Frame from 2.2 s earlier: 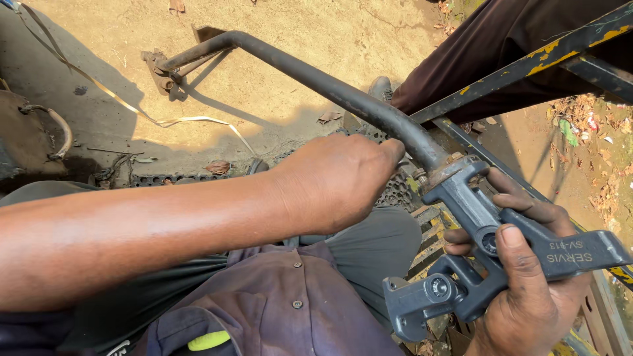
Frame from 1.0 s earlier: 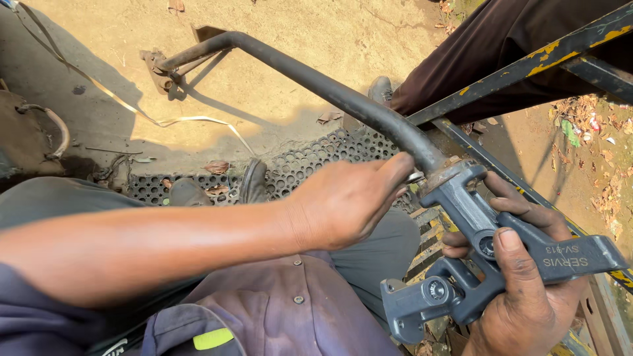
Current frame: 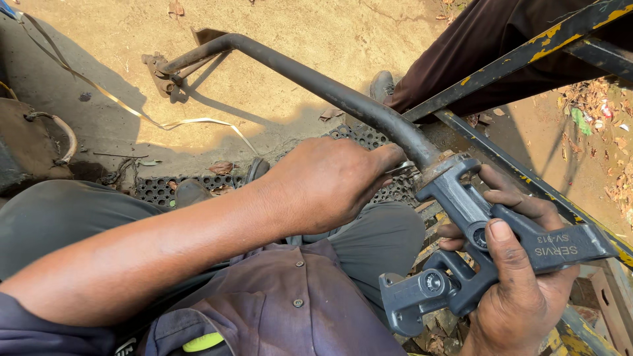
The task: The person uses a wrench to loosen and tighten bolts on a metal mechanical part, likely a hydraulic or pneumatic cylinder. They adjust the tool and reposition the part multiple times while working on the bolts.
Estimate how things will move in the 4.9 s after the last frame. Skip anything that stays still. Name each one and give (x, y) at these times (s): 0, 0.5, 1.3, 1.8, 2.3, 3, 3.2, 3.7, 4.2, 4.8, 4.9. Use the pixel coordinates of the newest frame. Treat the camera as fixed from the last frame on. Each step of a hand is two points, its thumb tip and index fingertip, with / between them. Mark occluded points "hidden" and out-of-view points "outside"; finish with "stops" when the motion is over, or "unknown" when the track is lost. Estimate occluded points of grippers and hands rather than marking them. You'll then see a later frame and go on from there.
bent black metal arm with grey SERVIS hinged bracket: (442, 173) (448, 182) (447, 170) (446, 178) (450, 193) (443, 180) (445, 170) (448, 176) (436, 169) (430, 160) (437, 159)
silver wrench: (397, 171) (401, 172) (408, 173) (405, 173) (369, 164) (403, 181) (406, 176) (403, 174) (318, 162) (332, 154) (339, 153)
left hand: (373, 182)/(389, 157) (359, 186)/(364, 179) (398, 190)/(400, 176) (374, 186)/(392, 171) (378, 193)/(370, 182) (383, 206)/(391, 185) (404, 197)/(412, 179) (374, 197)/(393, 167) (364, 190)/(382, 173) (376, 178)/(378, 182) (380, 177)/(373, 180)
right hand: (497, 219)/(497, 194) (492, 223)/(494, 200) (510, 218)/(505, 192) (503, 225)/(501, 200) (493, 230)/(494, 210) (498, 229)/(497, 204) (509, 223)/(507, 197) (506, 224)/(504, 200) (485, 212)/(479, 193) (473, 183)/(472, 172) (484, 189)/(483, 176)

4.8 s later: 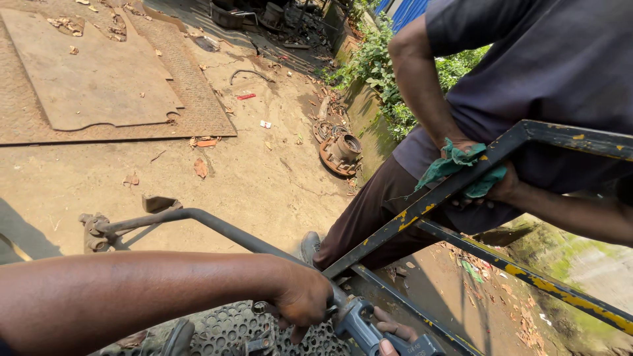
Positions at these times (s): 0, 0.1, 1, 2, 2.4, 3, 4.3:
silver wrench: (269, 309) (275, 308) (316, 319) (324, 323) (310, 314) (286, 314) (333, 330)
left hand: (305, 327)/(306, 332) (307, 326)/(303, 330) (309, 336)/(317, 315) (324, 337)/(329, 320) (306, 330)/(309, 311) (315, 332)/(305, 335) (335, 340)/(338, 324)
right hand: (384, 328)/(382, 318) (391, 332)/(389, 321) (389, 347)/(387, 333) (387, 346)/(384, 332) (387, 343)/(385, 329) (387, 349)/(386, 335) (392, 349)/(388, 332)

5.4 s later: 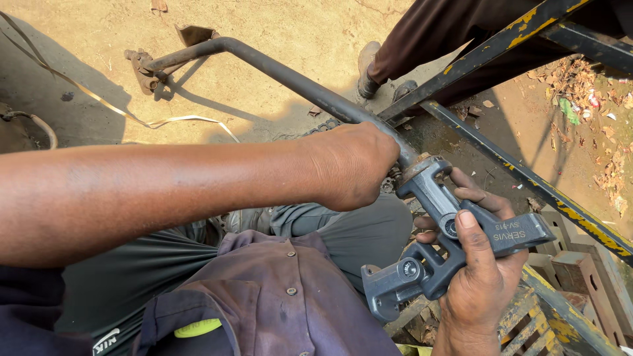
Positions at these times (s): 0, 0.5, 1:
silver wrench: hidden (335, 164) (384, 176)
left hand: (362, 181)/(371, 171) (384, 185)/(367, 186) (383, 187)/(387, 173)

